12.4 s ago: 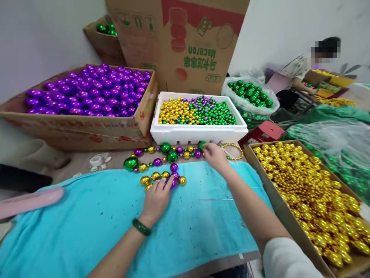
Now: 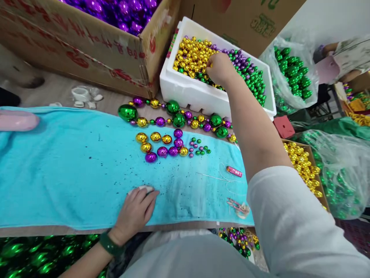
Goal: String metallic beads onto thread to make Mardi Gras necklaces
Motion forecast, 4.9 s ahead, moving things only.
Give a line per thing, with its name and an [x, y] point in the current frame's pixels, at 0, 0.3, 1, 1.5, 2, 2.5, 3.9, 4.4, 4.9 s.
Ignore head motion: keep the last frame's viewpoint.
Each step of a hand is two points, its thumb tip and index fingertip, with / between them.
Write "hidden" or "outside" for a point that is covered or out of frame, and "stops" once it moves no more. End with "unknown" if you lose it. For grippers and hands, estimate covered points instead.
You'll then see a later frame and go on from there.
large green bead: hidden hidden hidden hidden hidden hidden [14, 275] [124, 136] [109, 142]
large green bead: hidden hidden hidden hidden hidden hidden [93, 199] [129, 162] [129, 154]
handful of small gold beads: hidden [207, 68] [209, 141] [209, 146] stops
left hand: [154, 199]/[159, 193] [153, 199]/[159, 194] [154, 198]/[159, 193] [155, 197]/[158, 191] [125, 252]/[134, 236] outside [36, 273]/[4, 259] [131, 140]/[122, 124] outside
right hand: [205, 69]/[205, 74] [204, 74]/[204, 74] [204, 143]/[204, 142] [224, 136]/[219, 137] [198, 165]/[194, 168] [93, 260]/[95, 253] [64, 215]/[74, 197] [123, 171]/[125, 145] [106, 207]/[95, 194]

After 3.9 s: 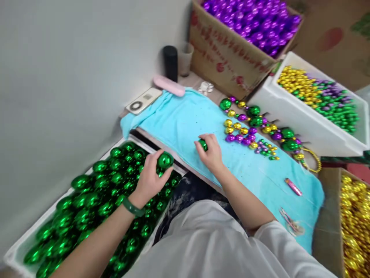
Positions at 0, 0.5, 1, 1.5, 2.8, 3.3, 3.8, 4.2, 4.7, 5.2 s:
large green bead: [165, 161] [223, 117] [215, 115] stops
large green bead: [203, 144] [220, 134] [223, 128] stops
threaded beading needle: [269, 178] [269, 178] [269, 178] [269, 178] [269, 178] [269, 178] [269, 178] [286, 184] [317, 181] [293, 180]
left hand: [172, 166]/[166, 150] [224, 121]/[220, 110] [168, 106]/[169, 105] [146, 190]/[152, 177] [212, 130]/[207, 119] [208, 134]/[198, 115] unknown
right hand: [194, 143]/[194, 138] [216, 138]/[226, 122] [214, 150]/[210, 140] [168, 179]/[162, 176] [216, 149]/[222, 139] [293, 195]/[286, 191] [282, 192]/[277, 190] [295, 194]/[290, 193] [316, 198]/[308, 200] [302, 200]/[294, 201]

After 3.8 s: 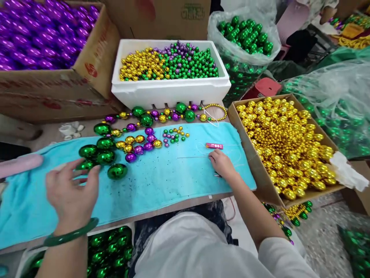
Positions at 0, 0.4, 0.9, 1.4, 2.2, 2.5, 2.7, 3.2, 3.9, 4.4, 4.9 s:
threaded beading needle: [191, 158] [201, 152] [209, 136] [194, 150] [184, 156] [188, 148] [190, 147] [191, 147] [184, 151] [184, 151] [187, 151]
small green bead: hidden hidden hidden [175, 137] [161, 142] [191, 150] [199, 156] [199, 155] [195, 159] stops
medium purple bead: [151, 138] [151, 138] [151, 138] [151, 138] hidden hidden hidden [154, 138] [157, 132] [165, 137] [169, 139]
right hand: [210, 157]/[208, 158] [214, 154]/[212, 156] [216, 151]/[217, 155] [208, 162]/[208, 166] [199, 166]/[199, 169] [200, 160]/[199, 163] [202, 159]/[202, 161] [202, 158]/[201, 161] [199, 162]/[198, 165] stops

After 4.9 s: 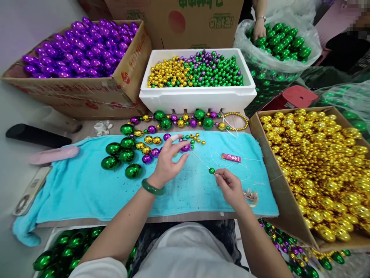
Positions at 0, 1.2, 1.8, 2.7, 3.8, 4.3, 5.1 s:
large green bead: [134, 171] [134, 171] [134, 171] [134, 171] [134, 171] [141, 168] [158, 153]
threaded beading needle: [202, 161] [222, 146] [211, 153] [205, 157] [208, 148] [193, 158] [187, 164]
small green bead: [212, 171] [229, 163] [223, 168] [213, 168] [219, 166] [208, 173] [208, 178]
medium purple bead: [186, 147] [225, 156] [216, 160] [207, 160] [214, 159] [201, 167] [198, 172]
small gold bead: hidden [198, 137] [195, 137] [201, 153] [210, 152] [195, 160] [190, 166]
left hand: [187, 151]/[189, 142] [199, 142]/[201, 141] [194, 136]/[196, 134] [200, 163]/[197, 150] [134, 164]/[132, 164] [143, 167]/[139, 160] [160, 158]/[159, 142]
right hand: [216, 174]/[213, 177] [229, 167]/[229, 168] [227, 171]/[225, 175] [214, 171]/[215, 174] [220, 170]/[222, 171] [211, 174]/[213, 177] [212, 180]/[213, 183]

